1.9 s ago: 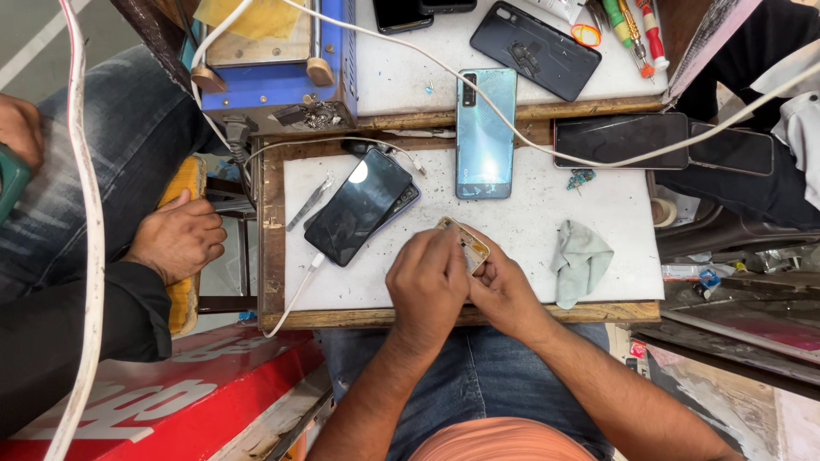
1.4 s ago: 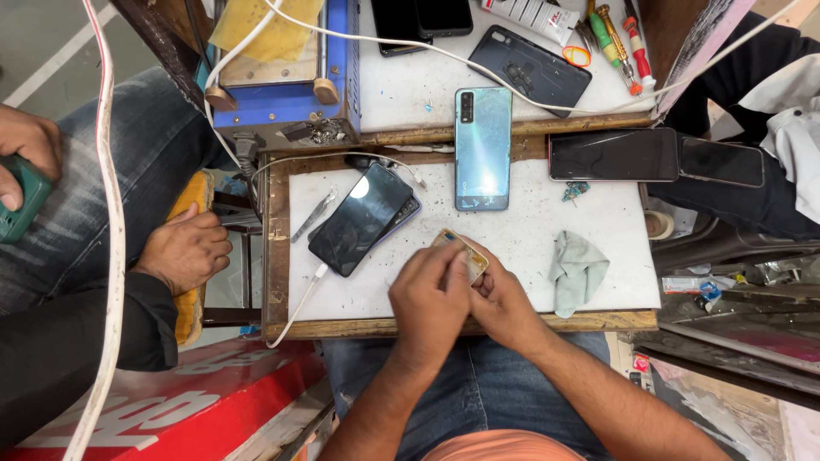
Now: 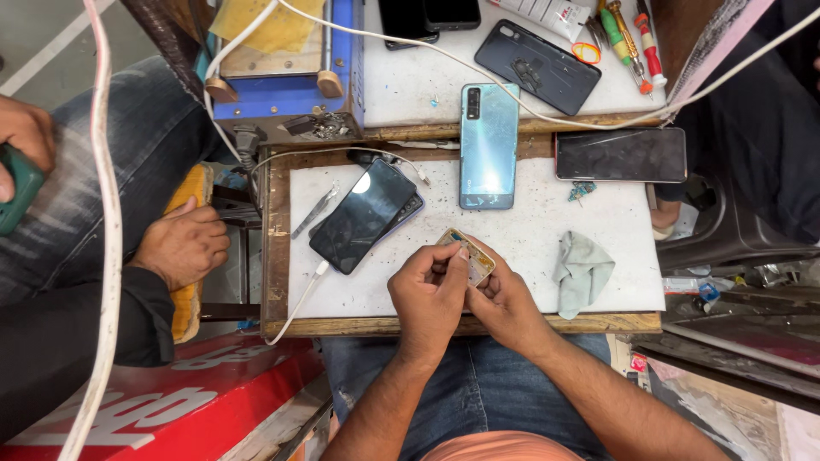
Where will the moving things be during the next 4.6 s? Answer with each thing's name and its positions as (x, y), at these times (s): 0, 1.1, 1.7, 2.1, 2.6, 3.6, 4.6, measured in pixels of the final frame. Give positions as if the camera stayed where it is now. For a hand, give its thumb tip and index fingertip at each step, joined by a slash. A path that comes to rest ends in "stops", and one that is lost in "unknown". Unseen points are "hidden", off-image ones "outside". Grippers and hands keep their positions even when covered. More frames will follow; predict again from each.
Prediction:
pale grey cloth: (583, 271) (583, 271) (583, 271) (583, 271) (583, 271) (583, 271) (424, 306)
left hand: (462, 251)/(461, 244) (473, 254)/(470, 248) (473, 260)/(471, 251) (481, 260)/(477, 252) (488, 265)/(487, 262) (485, 275)/(483, 271) (369, 289)/(371, 280)
right hand: (463, 287)/(465, 241) (467, 288)/(472, 239) (469, 289)/(472, 239) (471, 287)/(478, 238) (474, 291)/(480, 240) (468, 285)/(469, 239) (452, 327)/(434, 306)

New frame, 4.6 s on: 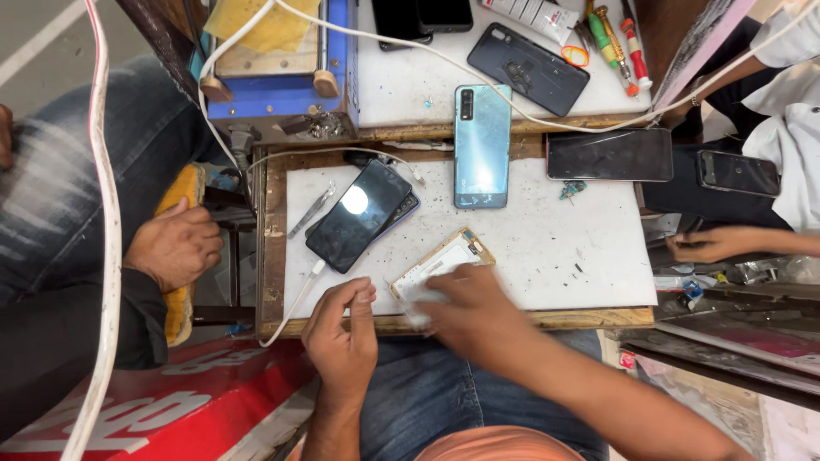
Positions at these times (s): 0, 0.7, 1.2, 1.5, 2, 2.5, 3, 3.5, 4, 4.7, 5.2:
pale grey cloth: (420, 305) (520, 266) (514, 277) (515, 302) (590, 312) (541, 302) (511, 296) (510, 301) (499, 228) (422, 302) (420, 308)
left hand: (364, 290)/(366, 280) (432, 297)/(436, 286) (449, 295)/(434, 265) (518, 330)/(515, 319) (573, 355)/(590, 336) (479, 263)/(491, 243) (386, 236)/(359, 187) (384, 227)/(366, 182) (450, 314)/(421, 265) (447, 314)/(401, 259) (416, 308)/(391, 277)
right hand: (447, 327)/(429, 306) (514, 262)/(504, 241) (530, 275)/(510, 256) (507, 308)/(486, 267) (618, 318)/(578, 260) (541, 283)/(548, 239) (510, 285)/(498, 270) (505, 292)/(496, 278) (498, 237)/(497, 216) (431, 278)/(413, 259) (418, 308)/(404, 283)

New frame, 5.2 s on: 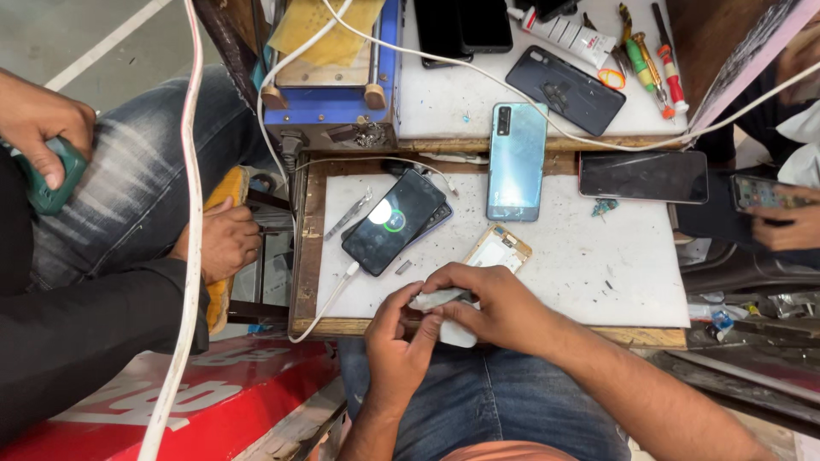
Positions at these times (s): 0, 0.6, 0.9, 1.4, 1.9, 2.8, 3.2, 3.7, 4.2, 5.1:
gold and white phone frame: (495, 256) (495, 256) (495, 256) (495, 256) (495, 256) (520, 284) (547, 262) (510, 277) (521, 263) (534, 249)
pale grey cloth: (445, 315) (445, 288) (448, 290) (452, 293) (436, 330) (501, 258) (468, 275) (439, 270) stops
small metal blade: (404, 268) (404, 268) (404, 268) (404, 268) (404, 268) (404, 268) (404, 268) (444, 257) (485, 246) hidden
left hand: (440, 314)/(417, 283) (445, 319)/(449, 306) (446, 305)/(448, 296) (447, 296)/(447, 287) (421, 325)/(410, 317) (490, 275)/(498, 260) (455, 292)/(445, 268) (405, 270)/(400, 269) (479, 251)/(476, 242) (487, 248)/(485, 240)
right hand: (443, 314)/(431, 289) (483, 317)/(447, 254) (479, 316)/(447, 256) (474, 315)/(446, 254) (519, 285)/(528, 238) (529, 277)/(519, 259) (553, 234)/(533, 207) (510, 260)/(498, 223) (513, 265)/(499, 232) (512, 275)/(497, 241)

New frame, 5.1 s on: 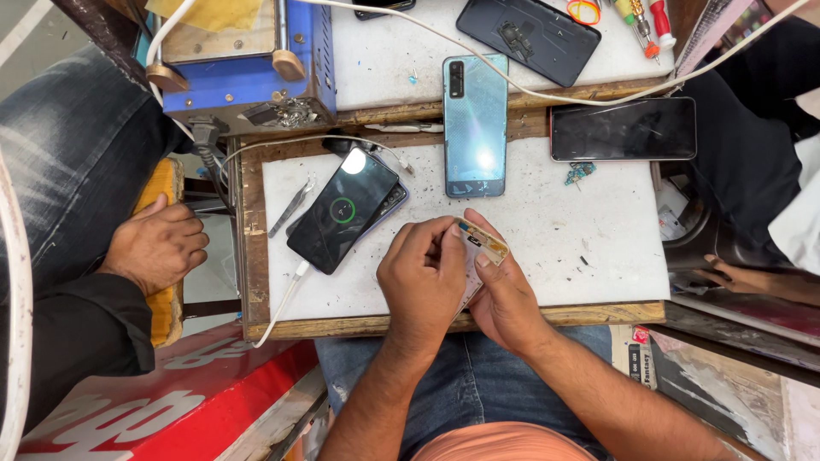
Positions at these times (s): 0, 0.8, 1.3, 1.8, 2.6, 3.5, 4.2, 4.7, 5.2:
left hand: (453, 229)/(451, 219) (463, 232)/(463, 227) (471, 236)/(470, 230) (469, 235)/(468, 229) (476, 236)/(474, 231) (470, 235)/(469, 229) (463, 232)/(462, 226) (477, 241)/(476, 235) (487, 253)/(488, 246)
right hand: (484, 254)/(469, 215) (483, 260)/(474, 216) (486, 261)/(478, 216) stops

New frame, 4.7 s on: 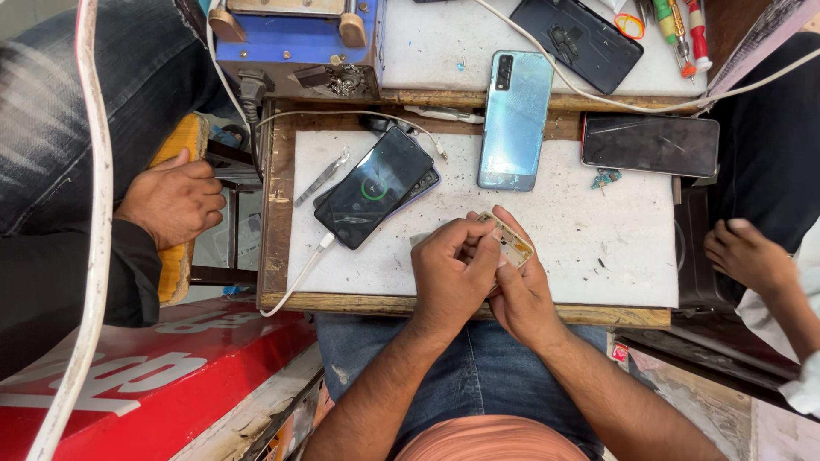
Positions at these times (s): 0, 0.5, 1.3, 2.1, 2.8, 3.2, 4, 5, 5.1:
gold and white phone frame: (502, 248) (503, 245) (501, 242) (484, 235) stops
left hand: (494, 233)/(494, 227) (503, 245)/(504, 238) (508, 249)/(506, 243) (492, 254)/(492, 242) (492, 246)/(494, 241) (494, 250)/(498, 244) (489, 252)/(494, 245) (493, 246)/(497, 242) (490, 245)/(496, 240)
right hand: (500, 257)/(498, 212) (499, 257)/(498, 212) (478, 270)/(497, 206) (472, 263)/(478, 204) (466, 274)/(475, 204) (467, 273)/(473, 204) stops

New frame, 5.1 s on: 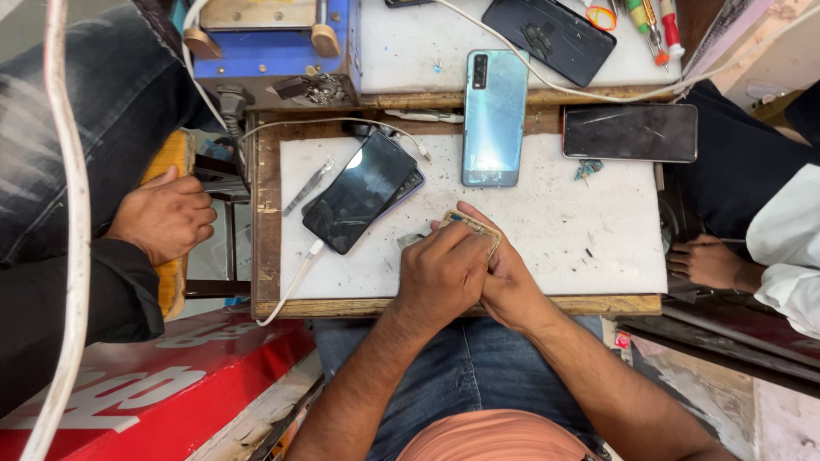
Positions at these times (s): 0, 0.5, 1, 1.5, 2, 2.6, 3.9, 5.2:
gold and white phone frame: (471, 238) (471, 252) (495, 355) (531, 397) (497, 255) stops
pale grey cloth: (409, 241) (409, 241) (409, 241) (447, 250) (483, 248) (547, 347) (589, 364) outside
left hand: (481, 243)/(486, 238) (475, 255)/(480, 245) (362, 279)/(360, 269) (425, 260)/(421, 250) (464, 240)/(467, 230) (563, 387)/(550, 373) (463, 202)/(453, 185) (443, 250)/(441, 241)
right hand: (459, 273)/(459, 205) (465, 272)/(461, 209) (501, 347)/(491, 336) (552, 383)/(531, 322) (479, 247)/(470, 224) (451, 338)/(434, 306) (560, 346)/(564, 324) (783, 98)/(787, 97)

